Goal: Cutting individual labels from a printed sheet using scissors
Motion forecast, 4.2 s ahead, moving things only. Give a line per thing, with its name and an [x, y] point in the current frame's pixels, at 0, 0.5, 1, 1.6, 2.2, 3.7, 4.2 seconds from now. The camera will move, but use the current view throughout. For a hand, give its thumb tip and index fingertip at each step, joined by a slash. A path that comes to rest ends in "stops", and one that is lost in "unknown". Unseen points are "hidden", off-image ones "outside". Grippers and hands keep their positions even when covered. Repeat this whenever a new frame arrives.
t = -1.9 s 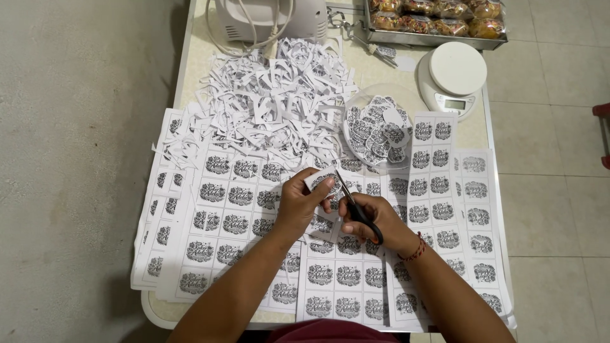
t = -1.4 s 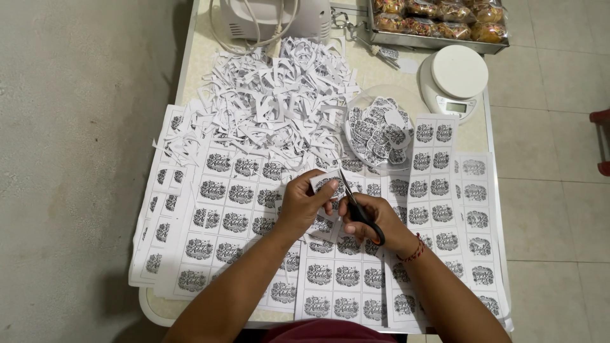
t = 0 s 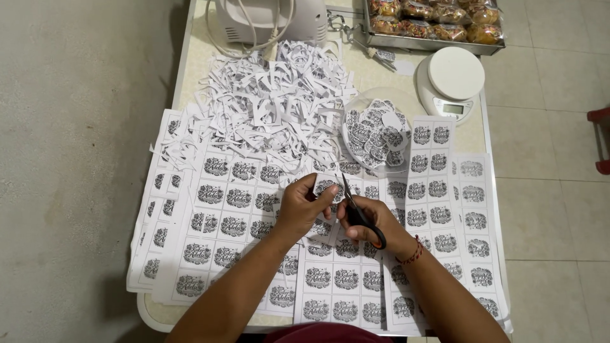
printed paper label: [328, 190] [327, 191] [329, 190] [326, 187] [326, 186] [337, 174] [337, 172]
left hand: [337, 188]/[331, 196] [337, 188]/[329, 198] [338, 188]/[331, 197] [331, 184]/[330, 189] [328, 181]/[326, 190] [317, 264]/[313, 264] [336, 179]/[328, 171]
right hand: [344, 234]/[340, 220] [342, 232]/[339, 219] [343, 232]/[342, 220] [342, 231]/[341, 219] [341, 233]/[340, 221] [345, 221]/[344, 211] [343, 221]/[343, 209]

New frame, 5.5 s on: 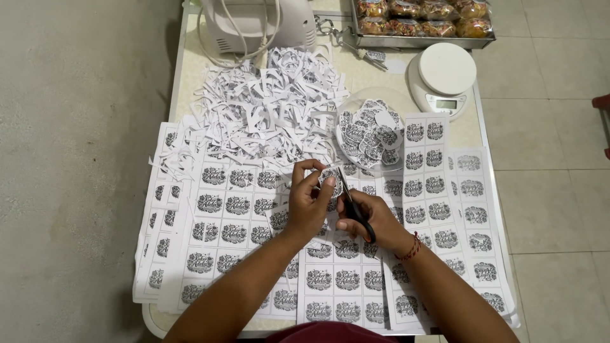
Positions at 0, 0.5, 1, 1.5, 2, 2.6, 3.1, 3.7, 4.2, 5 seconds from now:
printed paper label: [331, 182] [329, 183] [330, 183] [329, 181] [328, 183] [324, 182] [321, 180] stops
left hand: [332, 177]/[327, 195] [331, 174]/[326, 194] [333, 176]/[330, 193] [329, 173]/[328, 189] [325, 175]/[327, 189] [322, 173]/[327, 186] [319, 172]/[324, 183] [329, 179]/[326, 187] [330, 183]/[326, 196] [321, 178]/[324, 190]

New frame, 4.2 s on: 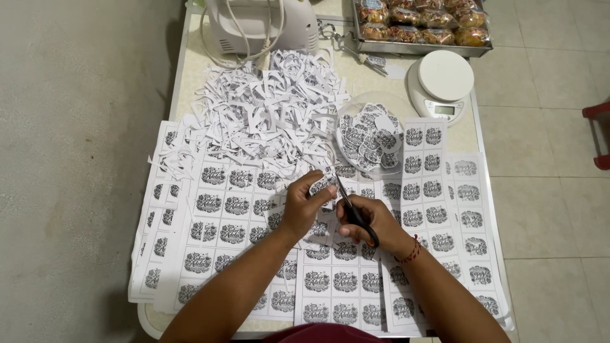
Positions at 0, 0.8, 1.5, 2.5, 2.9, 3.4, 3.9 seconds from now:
black and orange scissors: [351, 211] [351, 211] [355, 207] [355, 202] [370, 198] [385, 192] [381, 193]
printed paper label: [323, 183] [322, 182] [322, 183] [307, 137] [376, 128] [385, 147] hidden
left hand: [333, 184]/[328, 197] [324, 179]/[327, 191] [325, 179]/[330, 190] [315, 139]/[312, 141] [382, 137]/[376, 122] [325, 188]/[331, 165] [326, 211]/[320, 184]
right hand: [339, 231]/[338, 218] [337, 231]/[338, 219] [341, 225]/[340, 213] [337, 212]/[339, 201] [349, 207]/[352, 197] [363, 195]/[367, 186] [361, 194]/[366, 185]

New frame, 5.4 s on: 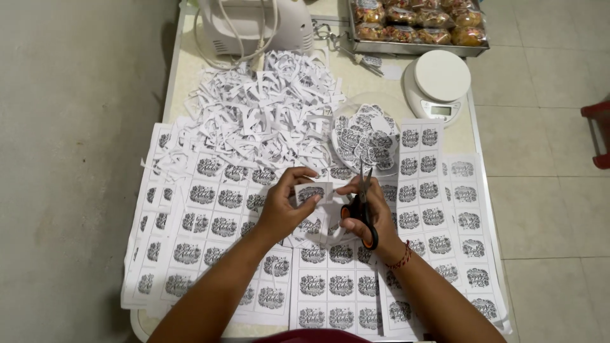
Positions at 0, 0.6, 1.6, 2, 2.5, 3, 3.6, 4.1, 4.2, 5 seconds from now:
black and orange scissors: [360, 206] [352, 215] [342, 219] [341, 219] [341, 218] [340, 216] [336, 209] [350, 203] [347, 209] [331, 241]
printed paper label: [313, 193] [308, 196] [310, 194] [309, 192] [312, 195] [313, 198] [309, 196] [308, 195] [315, 202] [315, 221]
left hand: [318, 201]/[315, 177] [317, 196]/[319, 198] [323, 195]/[320, 198] [322, 193]/[317, 199] [316, 193]/[319, 200] [317, 194]/[319, 201] [311, 193]/[315, 195] [305, 192]/[313, 190] [312, 200]/[322, 195] [315, 219]/[328, 215]
right hand: [341, 222]/[338, 193] [341, 242]/[335, 219] [330, 246]/[331, 232] [328, 240]/[333, 230] [328, 240]/[332, 228] [326, 240]/[329, 226] [316, 227]/[318, 213] [332, 218]/[334, 202] [328, 230]/[330, 208] [334, 255]/[326, 221]

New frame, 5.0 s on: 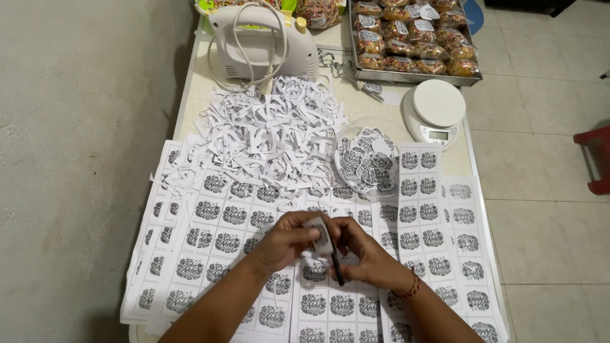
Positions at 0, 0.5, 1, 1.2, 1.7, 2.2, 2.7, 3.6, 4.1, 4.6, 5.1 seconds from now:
black and orange scissors: [334, 255] [346, 216] [348, 223] [341, 222] [344, 216] [351, 209] [344, 219] [355, 209] [337, 226] stops
printed paper label: [319, 235] [319, 213] [319, 215] [318, 216] [319, 211] [311, 199] [316, 206] [310, 201] [305, 194] [308, 200] [309, 203]
left hand: [320, 233]/[332, 230] [324, 221]/[321, 209] [322, 215]/[317, 210] [326, 218]/[322, 214] [327, 216]/[326, 210] [317, 207]/[315, 204] [321, 209]/[321, 204] [310, 204]/[308, 199] [304, 195]/[307, 206] [315, 201]/[313, 212] [319, 203]/[317, 212]
right hand: [337, 269]/[329, 236] [342, 236]/[342, 210] [345, 251]/[342, 223] [333, 246]/[331, 218] [337, 239]/[336, 215] [352, 231]/[341, 208] [345, 244]/[336, 220] [355, 227]/[346, 207] [335, 252]/[327, 225] [335, 248]/[322, 225] [341, 247]/[325, 229]

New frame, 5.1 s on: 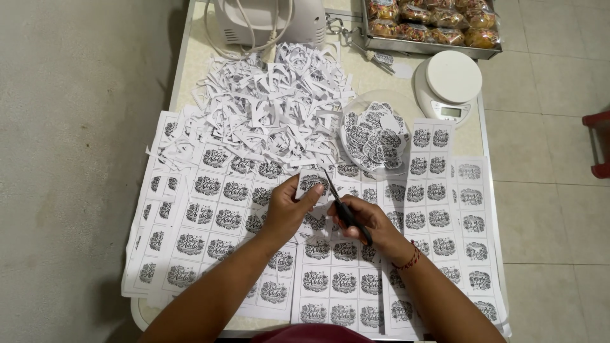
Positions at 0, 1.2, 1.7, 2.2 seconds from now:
left hand: [323, 184]/[320, 194] [316, 184]/[315, 192] [314, 184]/[314, 187] [312, 182]/[313, 180]

